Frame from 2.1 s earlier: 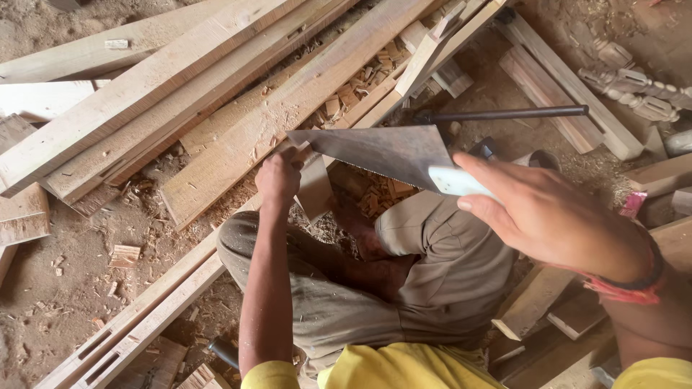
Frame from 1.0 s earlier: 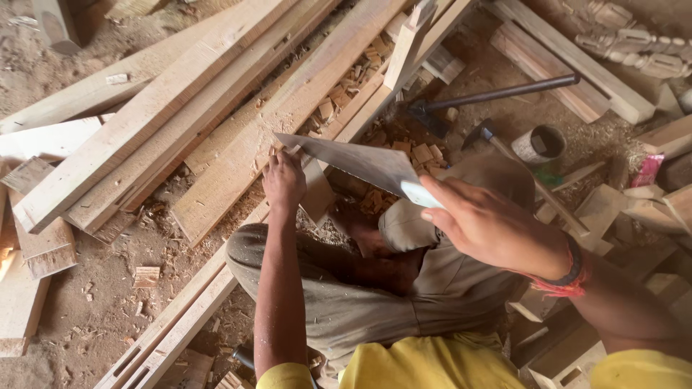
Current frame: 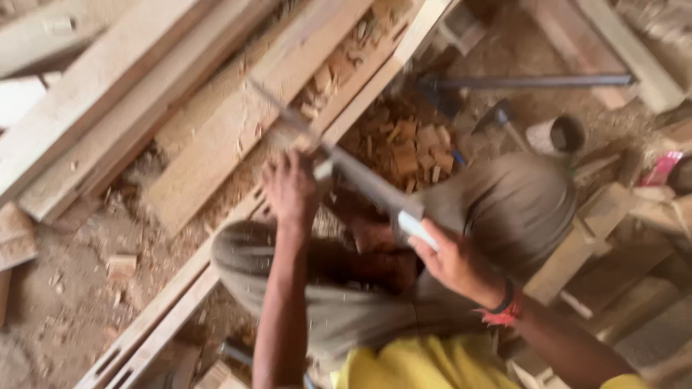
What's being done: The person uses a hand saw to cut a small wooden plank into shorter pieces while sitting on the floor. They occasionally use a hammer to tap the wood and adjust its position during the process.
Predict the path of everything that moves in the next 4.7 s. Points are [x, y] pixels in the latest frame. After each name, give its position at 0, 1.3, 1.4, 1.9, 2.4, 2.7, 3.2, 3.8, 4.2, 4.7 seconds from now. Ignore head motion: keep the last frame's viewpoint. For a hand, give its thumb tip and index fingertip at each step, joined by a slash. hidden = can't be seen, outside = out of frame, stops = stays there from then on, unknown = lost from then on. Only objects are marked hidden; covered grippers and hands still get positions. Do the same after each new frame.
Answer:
hand saw with pale blue handle: [344, 162] [335, 173] [308, 148] [372, 198] [361, 189] [363, 193] [375, 197] [310, 145] [466, 228] [509, 218]
short wooden plank with tenon end: [322, 178] [314, 179] [312, 180] [309, 173] [314, 178] [312, 183] [317, 183] [316, 187] [321, 177] [321, 182]
left hand: [323, 174]/[300, 155] [292, 148]/[278, 149] [289, 149]/[279, 158] [285, 146]/[279, 161] [285, 147]/[273, 147] [284, 150]/[274, 154] [297, 164]/[293, 152] [296, 149]/[288, 162] [306, 155]/[291, 161] [294, 154]/[285, 154]
right hand: [416, 244]/[421, 229] [412, 253]/[411, 232] [377, 227]/[376, 202] [474, 292]/[470, 266] [437, 274]/[436, 242] [453, 293]/[448, 253] [454, 283]/[448, 247] [361, 205]/[361, 173] [589, 327]/[585, 280] [632, 325]/[616, 303]

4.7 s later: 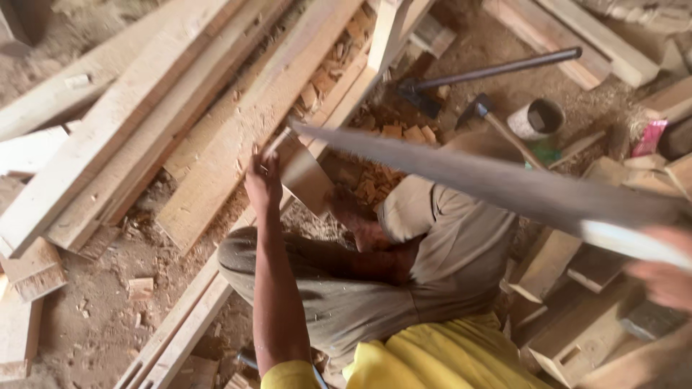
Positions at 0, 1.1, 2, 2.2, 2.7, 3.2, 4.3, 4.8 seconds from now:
hand saw with pale blue handle: [487, 182] [281, 132] [281, 151] [284, 160] [274, 141] [271, 142] [282, 154] [332, 194]
short wooden plank with tenon end: [305, 176] [310, 176] [305, 159] stops
left hand: [274, 154]/[268, 156] [283, 154]/[284, 154] [261, 149]/[268, 158] [263, 149]/[266, 151] [258, 137]/[266, 163] [255, 140]/[264, 169] [263, 153]/[270, 168] [272, 160]/[264, 154]
right hand: [615, 265]/[599, 247] [386, 231]/[388, 202] [355, 222]/[356, 199] [357, 219]/[359, 210] [348, 209]/[337, 186] [356, 215]/[351, 208] [344, 210]/[343, 207] [406, 256]/[401, 234]

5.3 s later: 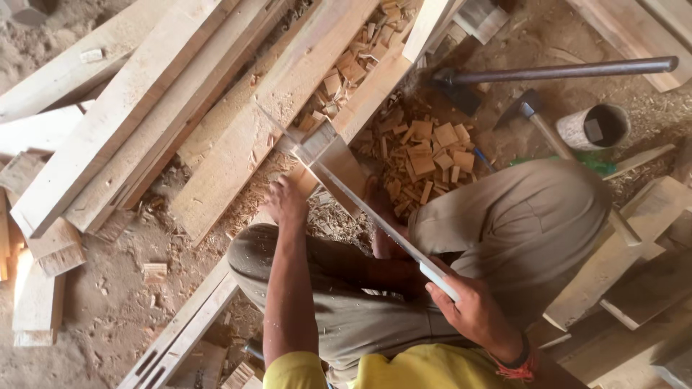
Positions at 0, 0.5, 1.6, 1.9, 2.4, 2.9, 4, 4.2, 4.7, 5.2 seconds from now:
hand saw with pale blue handle: [355, 199] [351, 192] [296, 153] [302, 157] [304, 161] [296, 165] [314, 181] [301, 172] [358, 213] [285, 165]
short wooden plank with tenon end: [335, 164] [335, 164] [334, 169] [329, 156] [328, 160] [326, 166] [325, 163] [322, 163] [323, 160] [319, 167]
left hand: [295, 194]/[280, 178] [286, 152]/[284, 149] [284, 151]/[291, 159] [277, 149]/[287, 160] [285, 150]/[288, 158] [278, 149]/[285, 161] [276, 157]/[272, 166] [269, 154]/[280, 162] stops
right hand: [429, 287]/[429, 258] [437, 286]/[433, 258] [356, 221]/[356, 214] [383, 241]/[383, 233] [360, 222]/[363, 220] [370, 233]/[378, 234] [395, 263]/[399, 258] [394, 253]/[393, 252] [460, 306]/[449, 281] [354, 223]/[352, 215]

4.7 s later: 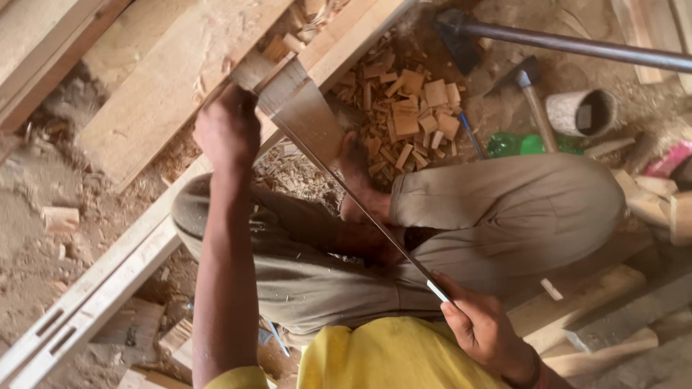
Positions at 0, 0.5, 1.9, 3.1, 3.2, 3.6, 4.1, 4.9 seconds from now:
hand saw with pale blue handle: [346, 189] [266, 119] [293, 89] [296, 30] [310, 55] [308, 76] [297, 66] [302, 79]
short wooden plank with tenon end: [304, 115] [298, 123] [308, 123] [311, 101] [318, 106] [317, 115] [326, 89] [327, 93]
left hand: [240, 91]/[249, 107] [236, 93]/[244, 111] [311, 125]/[294, 120] [336, 165]/[339, 168] [349, 179]/[350, 183] [264, 99]/[266, 98] [273, 60]/[272, 62] [273, 62]/[278, 84]
right hand: [447, 302]/[439, 276] [345, 203]/[342, 193] [366, 157]/[370, 140] [370, 54]/[372, 45] [376, 76]/[372, 67] [378, 154]/[380, 144] [374, 155]/[373, 141] [345, 151]/[340, 136]

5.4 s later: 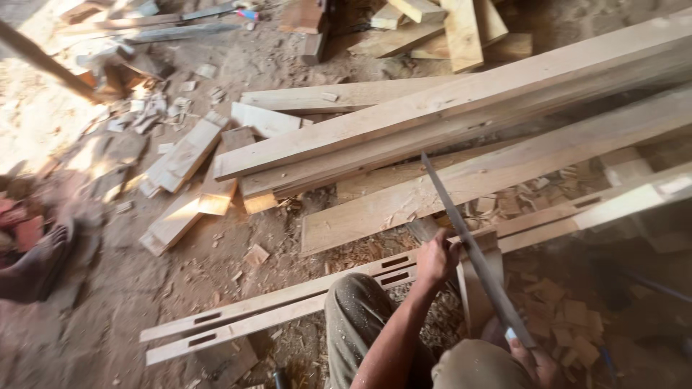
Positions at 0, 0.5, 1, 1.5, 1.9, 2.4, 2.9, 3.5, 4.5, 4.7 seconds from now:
hand saw with pale blue handle: [474, 253] [473, 269] [459, 268] [475, 282] [460, 249] [461, 257] [482, 339] [465, 253] [466, 272] [485, 284]
short wooden plank with tenon end: [480, 281] [480, 296] [477, 281] [491, 286] [491, 282] [494, 286] [498, 287] [499, 282] [503, 286] [497, 280]
left hand: [455, 241]/[455, 234] [450, 247]/[459, 253] [454, 243]/[450, 244] [453, 249]/[459, 252] [447, 253]/[452, 257] [453, 249]/[452, 259] [454, 253]/[454, 258] [459, 240]/[462, 240] [461, 255]/[463, 259] [462, 252]/[458, 255]
right hand: [518, 342]/[515, 336] [507, 371]/[510, 359] [505, 368]/[503, 360] outside [485, 332]/[482, 323] outside/[508, 367] outside [495, 371]/[494, 347] outside [516, 364]/[510, 347]

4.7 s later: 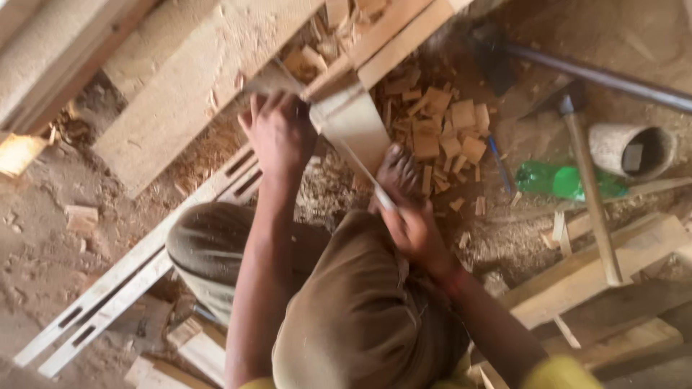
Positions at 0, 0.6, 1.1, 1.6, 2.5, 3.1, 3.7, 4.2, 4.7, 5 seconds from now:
hand saw with pale blue handle: [335, 135] [290, 92] [363, 189] [292, 83] [371, 179] [333, 153] [296, 102] [369, 184] [281, 67] [373, 189]
short wooden plank with tenon end: [351, 119] [345, 117] [349, 123] [350, 127] [347, 127] [340, 129] [341, 128] [355, 127] [348, 113] [352, 124]
left hand: [298, 104]/[296, 109] [283, 98]/[288, 109] [289, 101]/[293, 111] [294, 115]/[297, 107] [293, 105]/[293, 109] [286, 105]/[288, 107] [277, 98]/[284, 111] [290, 106]/[299, 115] [287, 96]/[294, 110] [298, 95]/[298, 111]
right hand: [388, 210]/[381, 192] [381, 208]/[373, 186] [455, 311]/[451, 280] [363, 189]/[357, 183] [447, 282]/[441, 260] [400, 234]/[393, 211] [381, 221]/[372, 195] [451, 290]/[447, 264] [338, 154]/[331, 125] [453, 281]/[445, 260]

